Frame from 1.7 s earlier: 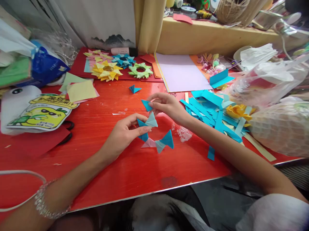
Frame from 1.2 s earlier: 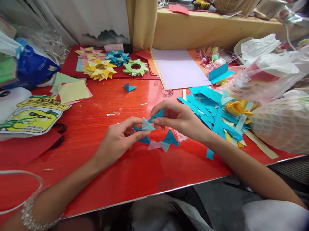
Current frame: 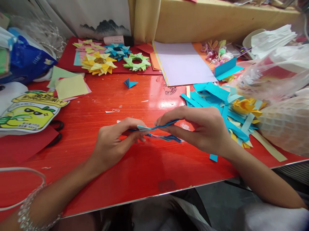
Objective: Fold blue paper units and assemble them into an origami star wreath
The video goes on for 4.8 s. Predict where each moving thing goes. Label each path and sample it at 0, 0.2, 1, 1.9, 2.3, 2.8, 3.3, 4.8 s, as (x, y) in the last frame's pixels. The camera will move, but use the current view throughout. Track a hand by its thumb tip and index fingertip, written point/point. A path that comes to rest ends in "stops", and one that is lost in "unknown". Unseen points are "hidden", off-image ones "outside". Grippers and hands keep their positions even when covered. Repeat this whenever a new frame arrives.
blue and pink origami star wreath: (157, 133) (157, 134) (151, 133) (152, 131) (149, 132) (147, 133) (146, 130) (148, 139)
folded blue paper unit: (166, 125) (165, 126) (154, 131) (158, 129) (154, 132) (155, 133) (151, 129) (153, 124)
left hand: (147, 132)/(148, 131) (146, 131)/(148, 131) (144, 133)/(147, 131) (143, 133)/(146, 130) (144, 132)/(147, 130) (141, 131)/(147, 129) (143, 131)/(147, 128) (147, 126)/(147, 126)
right hand: (166, 127)/(158, 128) (167, 127)/(157, 131) (171, 138)/(153, 143) (167, 132)/(154, 132) (174, 135)/(157, 141) (175, 149)/(156, 153) (168, 135)/(153, 140) (150, 125)/(152, 133)

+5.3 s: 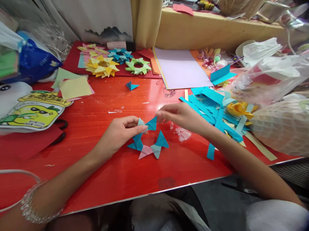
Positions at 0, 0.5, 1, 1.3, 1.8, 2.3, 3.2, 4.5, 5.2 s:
blue and pink origami star wreath: (148, 137) (140, 116) (138, 124) (140, 119) (148, 124) (153, 124) (152, 125) (154, 127) (145, 119)
folded blue paper unit: (152, 123) (130, 103) (135, 109) (132, 106) (137, 112) (139, 118) (137, 122) (140, 118) (130, 114)
folded blue paper unit: (132, 86) (131, 83) (150, 103) (148, 102) (150, 109) (154, 113) (161, 116) (156, 114) (140, 105)
left hand: (149, 126)/(146, 130) (132, 109)/(129, 111) (134, 112)/(132, 106) (134, 112)/(133, 107) (143, 119)/(141, 116) (142, 123)/(143, 119) (139, 123)/(145, 120) (143, 124)/(146, 120) (142, 115)/(139, 110)
right hand: (155, 113)/(157, 121) (130, 84)/(131, 81) (145, 110)/(142, 107) (147, 106)/(146, 107) (149, 113)/(144, 111) (158, 112)/(143, 112) (162, 118)/(154, 123) (151, 119)/(148, 117) (153, 114)/(149, 116)

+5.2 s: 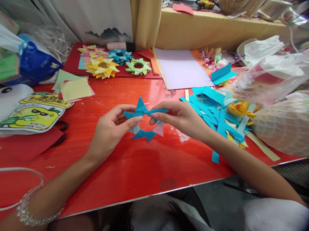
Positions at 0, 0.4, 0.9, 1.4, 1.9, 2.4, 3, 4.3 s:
blue and pink origami star wreath: (146, 121) (150, 127) (150, 127) (149, 127) (149, 128) (149, 128) (149, 128) (152, 133)
folded blue paper unit: (141, 107) (139, 119) stops
left hand: (142, 117)/(140, 111) (147, 126)/(146, 115) (145, 126)/(144, 122) (146, 126)/(144, 123) (146, 126)/(145, 124) (145, 126)/(144, 123) (146, 127)/(145, 124) (145, 121)/(146, 129)
right hand: (154, 116)/(150, 118) (153, 118)/(149, 117) (156, 121)/(149, 119) (158, 123)/(149, 121) (159, 123)/(149, 123) (158, 122)/(148, 124) (158, 123)/(148, 123) (152, 123)/(148, 114)

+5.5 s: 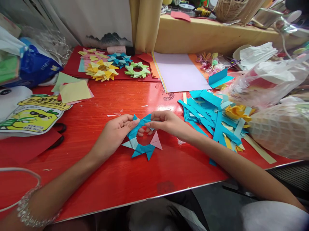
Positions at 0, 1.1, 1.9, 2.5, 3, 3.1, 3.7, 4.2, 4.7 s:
blue and pink origami star wreath: (143, 137) (144, 125) (147, 125) (142, 122) (141, 122) (141, 122) (144, 128) (143, 132) (144, 120)
left hand: (142, 120)/(143, 123) (141, 124)/(140, 119) (141, 124)/(141, 121) (134, 114)/(137, 117) (132, 114)/(136, 116) (132, 113)/(135, 116) (139, 119)/(140, 123) (140, 121)/(141, 128) (131, 110)/(134, 115)
right hand: (144, 126)/(148, 127) (151, 119)/(145, 119) (152, 122)/(146, 107) (150, 117)/(148, 127) (150, 117)/(149, 126) (150, 117)/(148, 125) (148, 122)/(145, 130) (145, 122)/(145, 133) (151, 112)/(150, 116)

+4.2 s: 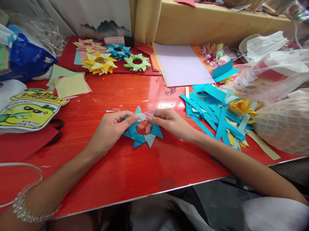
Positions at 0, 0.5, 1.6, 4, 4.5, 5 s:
blue and pink origami star wreath: (143, 128) (144, 115) (150, 102) (149, 93) stops
left hand: (140, 116)/(141, 123) (130, 104)/(134, 110) (125, 46)/(123, 42) (91, 35)/(90, 35) unknown
right hand: (145, 117)/(145, 128) (151, 107)/(151, 110) (160, 92)/(156, 100) (161, 91)/(157, 91) stops

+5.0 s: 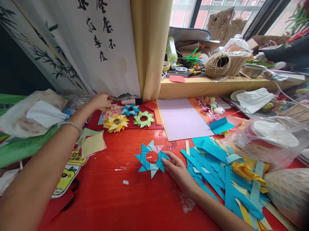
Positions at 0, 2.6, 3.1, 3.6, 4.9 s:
blue and pink origami star wreath: (152, 158) (97, 112) (97, 114) (97, 118) (97, 118)
left hand: (121, 99)/(120, 97) (95, 106)/(93, 105) unknown
right hand: (162, 158)/(159, 154) (162, 159)/(159, 153) (161, 160)/(158, 156) (159, 162)/(157, 162) (181, 124)/(179, 126)

